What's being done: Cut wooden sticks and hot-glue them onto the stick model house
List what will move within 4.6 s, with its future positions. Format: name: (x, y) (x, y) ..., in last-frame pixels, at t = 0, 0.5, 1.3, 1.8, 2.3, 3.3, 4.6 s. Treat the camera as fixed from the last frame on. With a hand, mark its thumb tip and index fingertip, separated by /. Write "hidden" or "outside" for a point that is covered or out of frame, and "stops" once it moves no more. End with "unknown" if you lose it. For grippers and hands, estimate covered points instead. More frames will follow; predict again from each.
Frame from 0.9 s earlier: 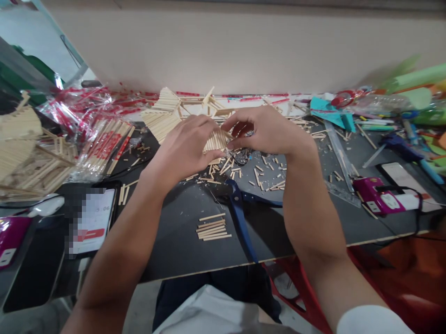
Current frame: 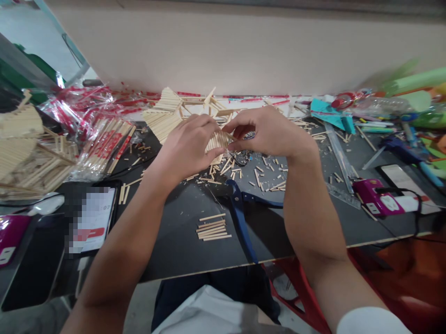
blue hot glue gun: (247, 139) (247, 139) (265, 141) (260, 141) (260, 142) (274, 153) (274, 153)
short wooden stick: (216, 183) (216, 183) (216, 183) (216, 183) (216, 183) (217, 171) (244, 185)
left hand: (225, 149)/(224, 135) (198, 138)/(197, 123) (156, 138)/(153, 140) (206, 189)/(206, 186) (212, 184)/(211, 182) (213, 179)/(213, 172) (257, 189)/(251, 187)
right hand: (228, 150)/(223, 138) (241, 134)/(244, 130) (272, 140)/(273, 138) (260, 146)/(267, 138) (262, 148)/(268, 140) (223, 173)/(224, 172) (259, 157)/(256, 156)

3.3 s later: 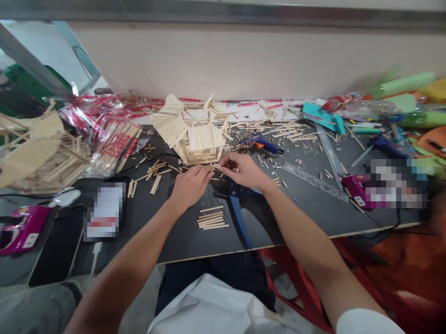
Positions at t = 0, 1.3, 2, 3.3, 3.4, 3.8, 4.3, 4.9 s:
short wooden stick: (215, 167) (237, 176) (229, 139) (224, 137) stops
left hand: (211, 174)/(212, 169) (247, 178)/(244, 179) (239, 142)/(236, 149) (237, 141)/(235, 147) (234, 141)/(235, 147) (229, 142)/(234, 145) (228, 149)/(230, 145) (227, 148)/(230, 144)
right hand: (220, 169)/(222, 169) (249, 152)/(247, 152) (226, 136)/(223, 133) (218, 133)/(225, 133) stops

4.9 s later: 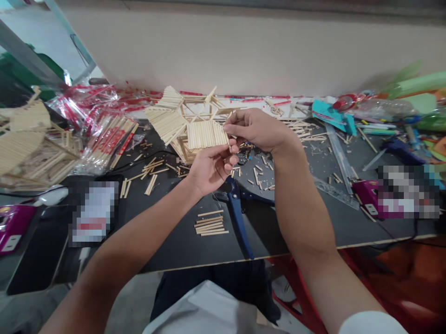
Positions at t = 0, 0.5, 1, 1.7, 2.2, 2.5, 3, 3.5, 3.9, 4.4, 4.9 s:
short wooden stick: (227, 136) (227, 136) (235, 151) (208, 175) (208, 175) (208, 174) (207, 174) (206, 167) (204, 169) (209, 168) (213, 166)
left hand: (230, 147)/(234, 143) (231, 148)/(232, 143) (241, 160)/(239, 161) (206, 179)/(207, 182) (206, 177)/(205, 183) (208, 180)/(206, 184) (207, 177)/(206, 183) (207, 168)/(212, 168) (210, 169)/(210, 169) (209, 170)/(208, 179) (205, 172)/(208, 168)
right hand: (219, 131)/(227, 131) (221, 133)/(227, 132) (243, 128)/(250, 137) (207, 174)/(212, 172) (206, 176)/(212, 175) (207, 175)/(213, 174) (208, 176)/(212, 176) (215, 164)/(219, 166) (207, 174)/(212, 174) (212, 170)/(213, 169) (223, 162)/(224, 162)

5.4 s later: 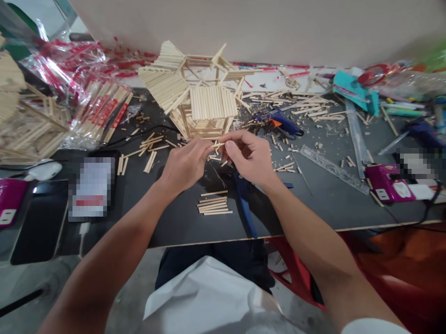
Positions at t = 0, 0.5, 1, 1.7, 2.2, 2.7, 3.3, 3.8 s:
blue-handled cutter: (243, 190) (243, 190) (243, 190) (243, 190) (245, 183) (244, 178) (233, 167) (230, 167)
short wooden stick: (217, 146) (217, 148) (215, 150) (215, 156) (217, 159) (217, 159) (219, 153) (218, 152)
left hand: (211, 150)/(213, 149) (214, 153)/(214, 152) (209, 155)/(212, 153) (206, 154)/(213, 151) (209, 157)/(214, 156) (204, 156)/(214, 152) (210, 158)/(216, 157) (208, 159)/(217, 159)
right hand: (226, 144)/(221, 144) (222, 149)/(220, 148) (219, 152)/(216, 150) (238, 152)/(237, 141) (255, 201)/(264, 175) (253, 187)/(249, 201) (238, 181)/(230, 190) (238, 181)/(232, 194)

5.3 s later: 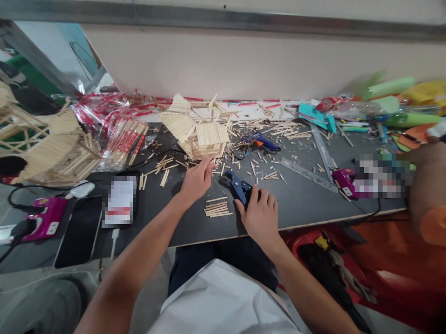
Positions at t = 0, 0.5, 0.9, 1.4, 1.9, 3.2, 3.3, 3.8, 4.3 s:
blue hot glue gun: (261, 142) (261, 142) (261, 142) (255, 139) (267, 125) (257, 104) (256, 105) (250, 108) (250, 109)
short wooden stick: (213, 161) (215, 163) (215, 166) (216, 161) (231, 171) (218, 118) stops
left hand: (212, 166)/(216, 156) (219, 169)/(215, 158) (224, 173)/(216, 162) (214, 168)/(215, 165) (226, 169)/(228, 169) (218, 123)/(222, 117) (218, 124)/(222, 118) (214, 125)/(222, 116) (214, 125)/(220, 116)

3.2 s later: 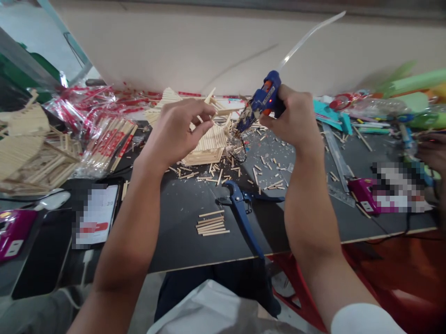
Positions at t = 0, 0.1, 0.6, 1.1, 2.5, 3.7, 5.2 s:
blue hot glue gun: (261, 100) (260, 101) (253, 106) (253, 106) (256, 98) (260, 138) (257, 144)
short wooden stick: (213, 118) (213, 119) (212, 118) (212, 118) (212, 121) (216, 131) (220, 131)
left hand: (212, 125)/(218, 117) (212, 126)/(218, 118) (208, 126)/(218, 116) (207, 126)/(215, 116) (209, 129)/(216, 119) (214, 132)/(218, 131) (216, 133)/(221, 133)
right hand: (265, 117)/(260, 104) (264, 117)/(259, 105) (258, 119)/(254, 111) (258, 120)/(255, 112) (259, 114)/(258, 105) (257, 141)/(273, 141) (235, 140)/(235, 130)

